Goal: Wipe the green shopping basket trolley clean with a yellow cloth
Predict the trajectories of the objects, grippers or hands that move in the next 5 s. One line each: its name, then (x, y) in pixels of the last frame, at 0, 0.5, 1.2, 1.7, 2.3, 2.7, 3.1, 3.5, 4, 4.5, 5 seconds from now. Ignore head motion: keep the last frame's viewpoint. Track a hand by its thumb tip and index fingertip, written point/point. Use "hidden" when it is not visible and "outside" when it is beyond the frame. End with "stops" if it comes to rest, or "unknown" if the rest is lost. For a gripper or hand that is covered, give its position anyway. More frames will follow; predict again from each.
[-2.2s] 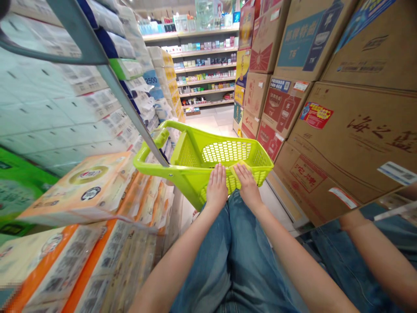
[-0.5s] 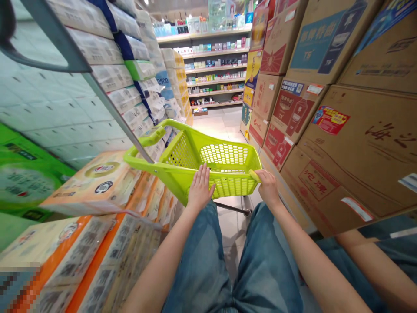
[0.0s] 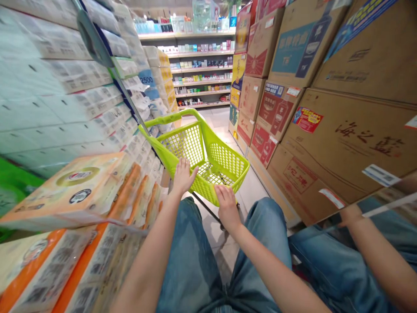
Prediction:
yellow cloth: (222, 189) (225, 189) (237, 190) (233, 191) (231, 189) (220, 196) (225, 194) (223, 197) (234, 193) (209, 204) (233, 193)
left hand: (198, 170)/(191, 161) (178, 178)/(181, 165) (198, 210)/(198, 195) (192, 216)/(192, 197) (194, 213)/(191, 194) (195, 215)/(190, 194) (194, 217)/(190, 195) (195, 216)/(189, 195) (195, 216)/(189, 196) (194, 220)/(190, 200) (196, 221)/(191, 200)
right hand: (222, 202)/(213, 185) (228, 201)/(215, 189) (238, 202)/(229, 188) (233, 203)/(224, 188) (233, 200)/(224, 186) (218, 208)/(208, 190) (228, 208)/(216, 193) (220, 211)/(211, 191) (234, 207)/(224, 190) (205, 220)/(192, 202) (232, 208)/(222, 187)

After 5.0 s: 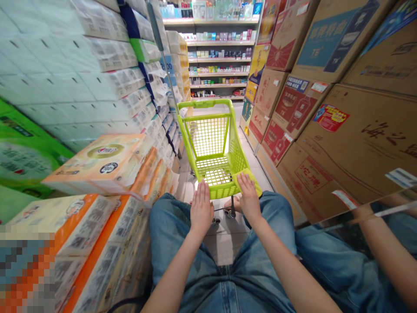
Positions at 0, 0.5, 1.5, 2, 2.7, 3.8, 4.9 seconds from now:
yellow cloth: (248, 181) (236, 184) (252, 179) (225, 189) (235, 186) (227, 187) (246, 182)
right hand: (245, 195)/(238, 174) (234, 199)/(223, 183) (250, 195)/(243, 175) (221, 204)/(211, 184) (228, 201)/(220, 180) (223, 203)/(212, 184) (244, 197)/(235, 179)

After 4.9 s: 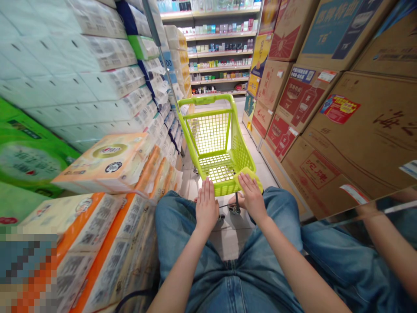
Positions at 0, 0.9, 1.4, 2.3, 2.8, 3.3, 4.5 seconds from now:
yellow cloth: (249, 178) (254, 177) (228, 187) (229, 186) (255, 177) (232, 185) (256, 176)
right hand: (247, 193)/(238, 175) (252, 192)/(246, 174) (224, 202)/(214, 184) (224, 201)/(213, 182) (254, 190)/(248, 170) (226, 201)/(214, 182) (252, 189)/(244, 170)

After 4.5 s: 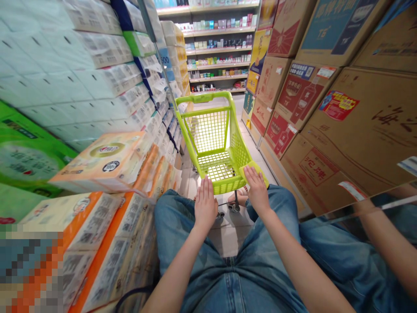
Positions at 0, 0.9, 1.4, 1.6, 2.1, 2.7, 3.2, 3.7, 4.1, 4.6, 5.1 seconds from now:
yellow cloth: (254, 174) (231, 182) (248, 175) (234, 181) (248, 176) (230, 183) (248, 176) (240, 180) (248, 176) (240, 179) (233, 182)
right hand: (251, 187)/(243, 168) (226, 193)/(214, 179) (246, 188)/(240, 169) (227, 192)/(218, 174) (245, 188)/(238, 169) (221, 195)/(213, 178) (245, 189)/(240, 168) (235, 193)/(223, 176) (243, 189)/(237, 169) (238, 193)/(226, 174) (227, 195)/(217, 176)

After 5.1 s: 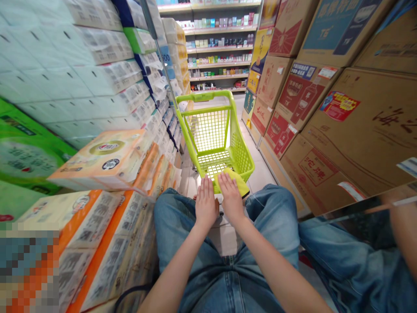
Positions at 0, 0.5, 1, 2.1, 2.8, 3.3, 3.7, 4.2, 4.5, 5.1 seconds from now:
yellow cloth: (233, 181) (253, 172) (230, 182) (246, 177) (232, 182) (246, 177) (235, 180) (243, 177) (232, 182) (239, 179)
right hand: (227, 194)/(218, 175) (252, 187)/(244, 167) (223, 196)/(212, 177) (244, 190)/(234, 172) (226, 196)/(214, 178) (240, 190)/(235, 169) (230, 196)/(218, 177) (238, 191)/(233, 170) (225, 196)/(215, 177) (232, 192)/(225, 172)

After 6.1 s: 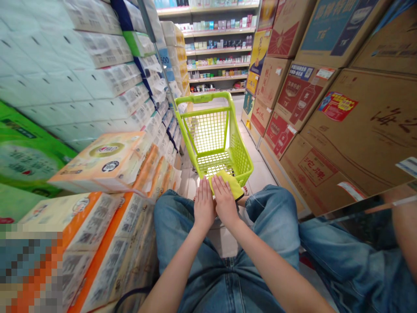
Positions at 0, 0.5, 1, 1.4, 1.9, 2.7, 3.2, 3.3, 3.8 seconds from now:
yellow cloth: (227, 184) (252, 173) (231, 182) (249, 175) (235, 181) (231, 183) (250, 175) (243, 178) (246, 177)
right hand: (220, 196)/(211, 179) (251, 187)/(244, 167) (225, 198)/(212, 180) (246, 189)/(241, 169) (230, 197)/(217, 178) (225, 198)/(213, 180) (247, 189)/(241, 168) (236, 193)/(229, 172) (244, 190)/(233, 172)

